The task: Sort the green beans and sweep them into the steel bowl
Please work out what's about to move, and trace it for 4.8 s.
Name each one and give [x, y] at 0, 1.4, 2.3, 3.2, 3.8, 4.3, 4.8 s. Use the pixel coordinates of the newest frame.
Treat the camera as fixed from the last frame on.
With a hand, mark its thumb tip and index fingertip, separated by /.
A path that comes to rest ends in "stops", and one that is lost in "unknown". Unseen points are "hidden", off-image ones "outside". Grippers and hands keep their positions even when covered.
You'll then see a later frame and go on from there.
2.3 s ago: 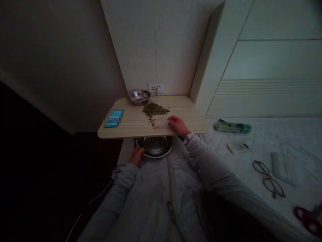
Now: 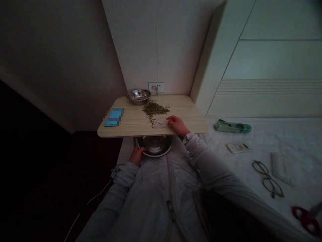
clear plastic scraper: [160, 123] [158, 122] [153, 128] [159, 121] stops
right hand: [169, 122]/[167, 120] [165, 121]/[162, 119] [160, 125]/[156, 122] [166, 121]/[163, 118] stops

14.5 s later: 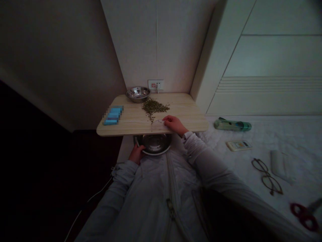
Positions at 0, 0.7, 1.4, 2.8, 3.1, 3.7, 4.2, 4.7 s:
clear plastic scraper: [157, 125] [158, 124] [157, 123] [157, 125] [159, 122] [162, 117] [166, 118] [165, 118]
right hand: [165, 123]/[162, 122] [165, 123]/[162, 122] [165, 123]/[162, 120] [165, 124]/[162, 122] [167, 122]/[164, 120] [169, 117]/[167, 115] [174, 115]/[173, 113] [172, 117]/[170, 115]

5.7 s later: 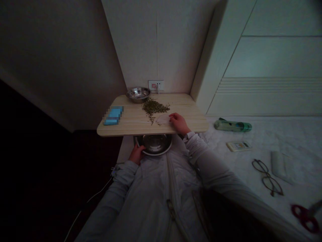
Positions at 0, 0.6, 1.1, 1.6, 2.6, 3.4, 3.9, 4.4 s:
clear plastic scraper: [163, 120] [164, 120] [163, 121] [165, 121] [172, 125] [167, 119] [166, 120] [166, 121]
right hand: [171, 119]/[168, 117] [172, 119]/[169, 118] [172, 120]/[169, 119] [173, 118]/[171, 119] [180, 124]/[178, 123] [175, 116]/[172, 115] [174, 119]/[171, 119] [174, 119]/[171, 119]

